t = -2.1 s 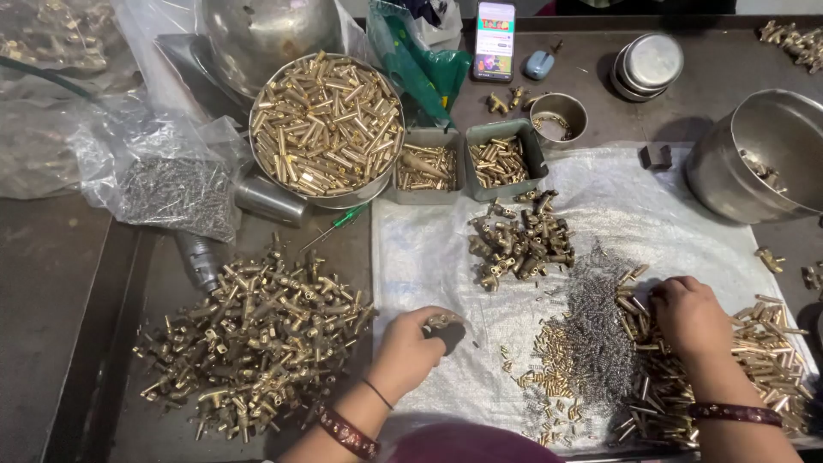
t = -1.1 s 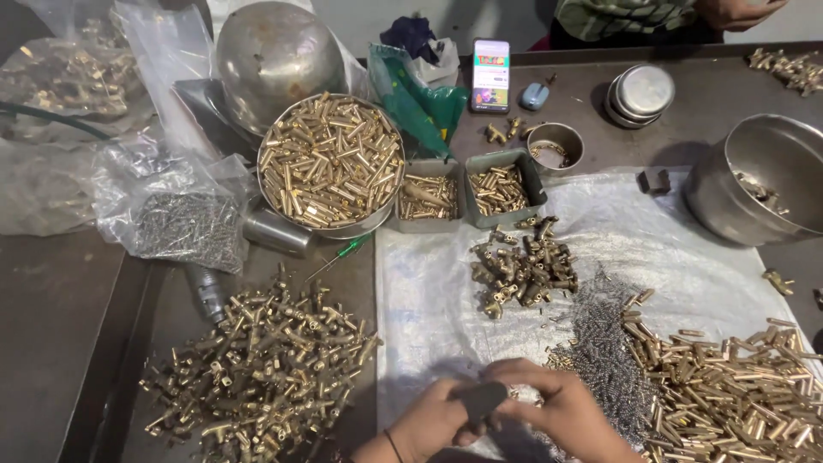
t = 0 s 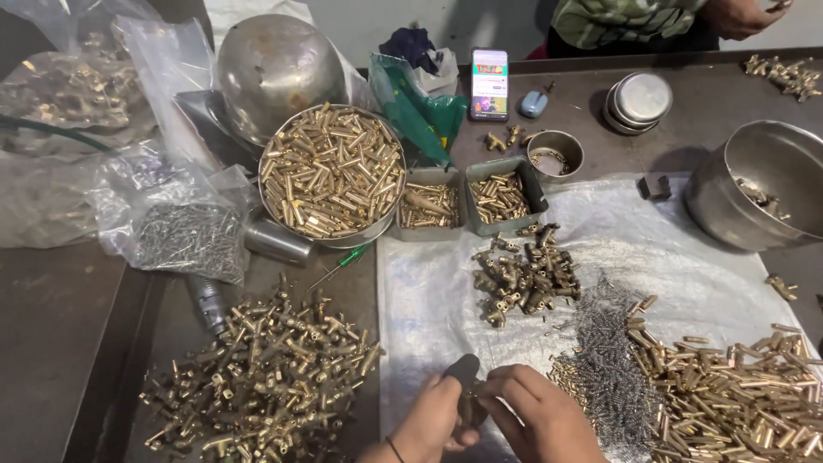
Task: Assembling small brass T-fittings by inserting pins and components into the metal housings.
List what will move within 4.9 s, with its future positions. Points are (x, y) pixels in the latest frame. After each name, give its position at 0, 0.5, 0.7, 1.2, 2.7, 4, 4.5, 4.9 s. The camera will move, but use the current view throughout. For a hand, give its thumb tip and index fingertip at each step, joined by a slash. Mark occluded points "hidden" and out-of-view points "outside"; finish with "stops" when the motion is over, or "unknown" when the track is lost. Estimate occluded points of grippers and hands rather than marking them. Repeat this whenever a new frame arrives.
brass T-fitting: hidden hidden hidden hidden (455, 391) (467, 374) (484, 399) (457, 406)
small heap of brass T-fitting housings: (526, 275) (526, 275) (526, 275) (515, 274) (469, 307) stops
left hand: (460, 375)/(473, 392) (468, 381)/(480, 399) (465, 375)/(483, 390) (433, 364)/(452, 355) (457, 413)/(458, 396) (472, 397)/(482, 376) (485, 422)/(495, 404) (459, 380)/(474, 394)
right hand: (487, 407)/(486, 394) (484, 408)/(484, 397) (488, 399)/(485, 381) (545, 246)/(536, 244) (526, 341)/(531, 326) (557, 293)/(565, 285) (498, 390)/(496, 380) (553, 348)/(545, 328)

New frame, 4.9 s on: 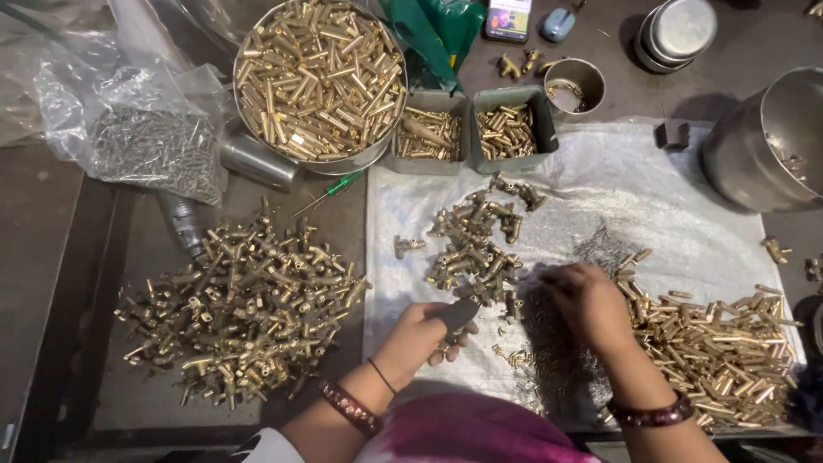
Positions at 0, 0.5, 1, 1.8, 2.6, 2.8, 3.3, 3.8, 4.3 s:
brass T-fitting: (453, 340) (451, 330) (454, 356) hidden hidden hidden hidden hidden hidden
brass T-fitting: hidden hidden hidden (495, 292) (458, 315) (461, 317) (471, 312) (477, 320) (486, 342)
brass cylindrical pin: hidden hidden hidden hidden hidden hidden hidden (656, 251) (494, 333)
left hand: (458, 315)/(471, 330) (449, 296)/(465, 327) (455, 328)/(470, 338) (462, 336)/(471, 302) (475, 333)/(467, 304) (478, 337)/(477, 310) (476, 335)/(485, 316) (474, 343)/(490, 328) (475, 365)/(494, 351)
right hand: (553, 293)/(548, 273) (498, 326)/(494, 313) (471, 354)/(478, 343) (518, 291)/(519, 279) (502, 316)/(495, 305) (497, 322)/(495, 312) (609, 255)/(606, 243) (654, 257)/(664, 258) (509, 339)/(504, 327)

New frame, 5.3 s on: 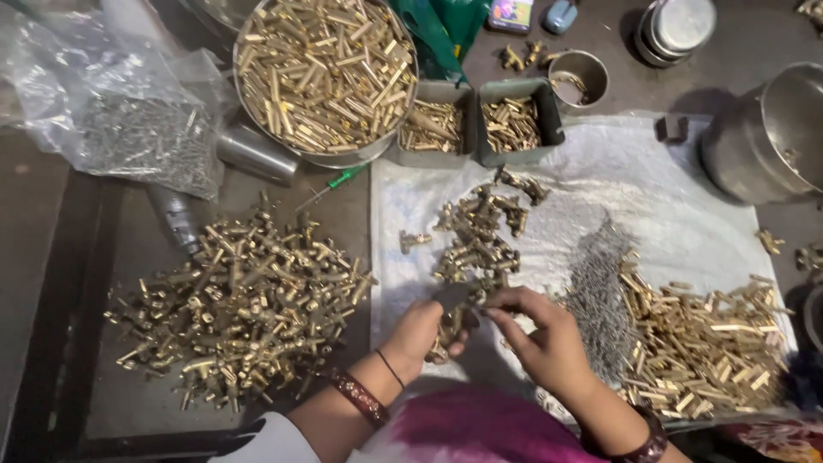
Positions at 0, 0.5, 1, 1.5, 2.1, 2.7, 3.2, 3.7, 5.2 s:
brass T-fitting: (450, 328) (446, 359) (376, 331) (294, 299) stops
brass T-fitting: hidden hidden hidden hidden (440, 301) (490, 308) (487, 313) (489, 310) (495, 327)
left hand: (450, 298)/(467, 318) (457, 323)/(471, 341) (394, 316)/(409, 313) (403, 324)/(418, 291) (439, 340)/(443, 299) (488, 325)/(501, 311) (485, 333)/(495, 311) (485, 336)/(503, 315) (477, 350)/(498, 329)
right hand: (499, 317)/(496, 304) (473, 349)/(475, 339) (474, 349)/(476, 341) (519, 318)/(522, 298) (556, 286)/(564, 277) (526, 316)/(518, 305) (537, 323)/(537, 307) (612, 245)/(611, 225) (516, 313)/(505, 308)

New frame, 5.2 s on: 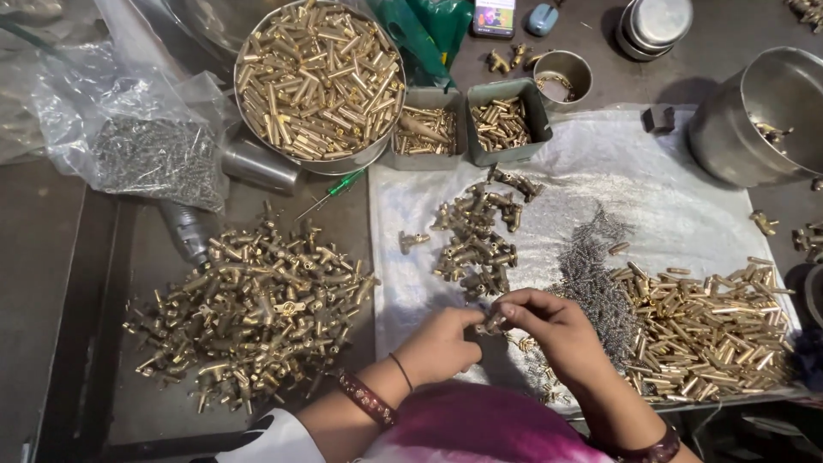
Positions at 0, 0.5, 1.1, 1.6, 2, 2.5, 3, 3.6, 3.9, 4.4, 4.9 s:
brass T-fitting: (490, 327) (476, 339) (445, 346) (447, 365) hidden hidden hidden hidden hidden hidden hidden
brass T-fitting: hidden hidden hidden hidden (507, 253) (449, 319) (438, 317) (427, 323) (441, 324) (460, 312) (471, 327)
left hand: (473, 351)/(493, 328) (483, 329)/(494, 335) (440, 321)/(459, 345) (436, 337)/(453, 341) (465, 346)/(469, 365) (451, 340)/(464, 319) (443, 336)/(452, 317) (428, 339)/(446, 331) (433, 340)/(448, 334) (449, 327)/(470, 314) (468, 346)/(485, 330)
right hand: (508, 311)/(498, 307) (508, 318)/(501, 304) (521, 322)/(513, 308) (466, 372)/(469, 358) (516, 260)/(514, 246) (517, 247)/(523, 229) (551, 276)/(563, 268) (556, 304)/(570, 282) (558, 284)/(573, 279) (529, 292)/(533, 277) (487, 328)/(497, 321)

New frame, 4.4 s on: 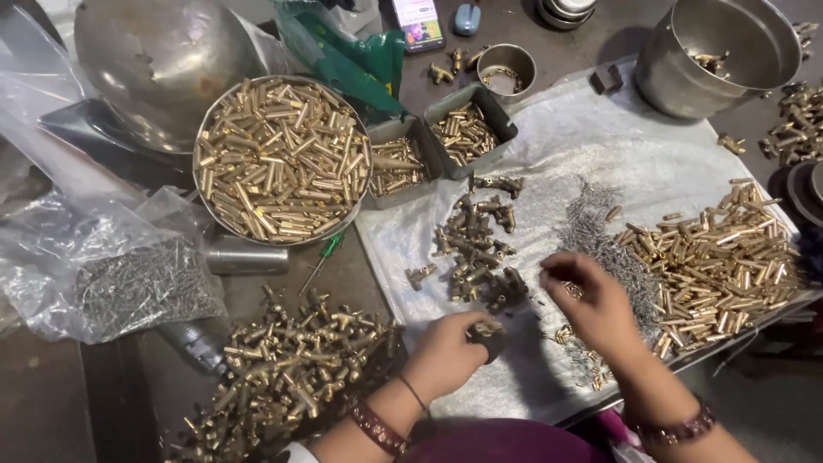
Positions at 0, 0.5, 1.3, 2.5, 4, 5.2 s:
brass T-fitting: (485, 329) (501, 340) (477, 336) (490, 360) (465, 358) (461, 377)
left hand: (481, 350)/(495, 327) (505, 361)/(515, 338) (487, 355)/(495, 333) (508, 375)/(517, 367) (459, 321)/(477, 343) (461, 334)/(480, 343)
right hand: (544, 286)/(542, 269) (522, 346)/(529, 336) (617, 206)/(614, 199) (514, 352)/(504, 343) (503, 319)/(499, 308) (487, 355)/(486, 344)

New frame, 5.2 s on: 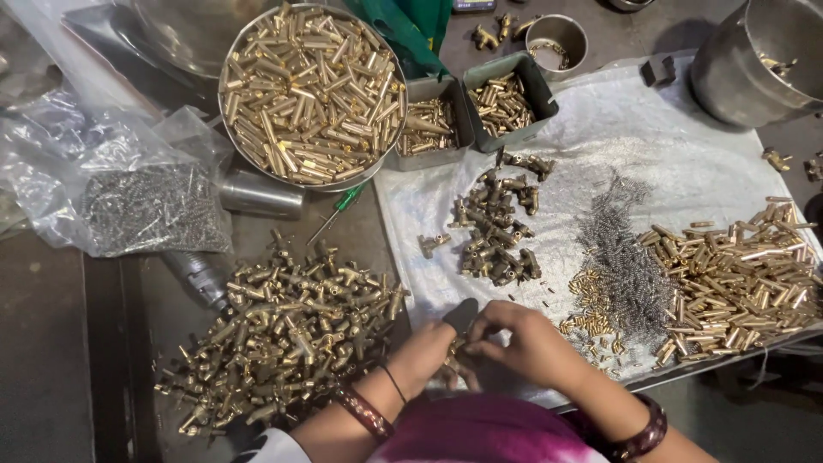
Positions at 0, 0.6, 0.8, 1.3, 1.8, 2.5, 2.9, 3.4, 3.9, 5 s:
brass T-fitting: hidden (472, 333) (463, 337) (465, 331) (469, 341) (472, 332) (470, 336) (474, 346) (456, 347) (447, 365)
brass cylindrical pin: hidden hidden hidden hidden hidden (641, 231) (503, 322) (486, 339) hidden hidden
left hand: (461, 318)/(478, 331) (460, 353)/(469, 307) (461, 355)/(469, 325) (461, 349)/(470, 328) (475, 361)/(493, 345) (481, 344)/(491, 329) (465, 355)/(481, 329) (476, 369)/(493, 353) (466, 325)/(476, 339) (450, 330)/(468, 335)
right hand: (483, 343)/(484, 333) (509, 318)/(507, 299) (578, 242)/(580, 230) (533, 279)/(528, 258) (491, 351)/(487, 339) (638, 225)/(639, 218) (511, 329)/(500, 318) (496, 344)/(495, 331) (553, 297)/(555, 285) (468, 353)/(469, 343)

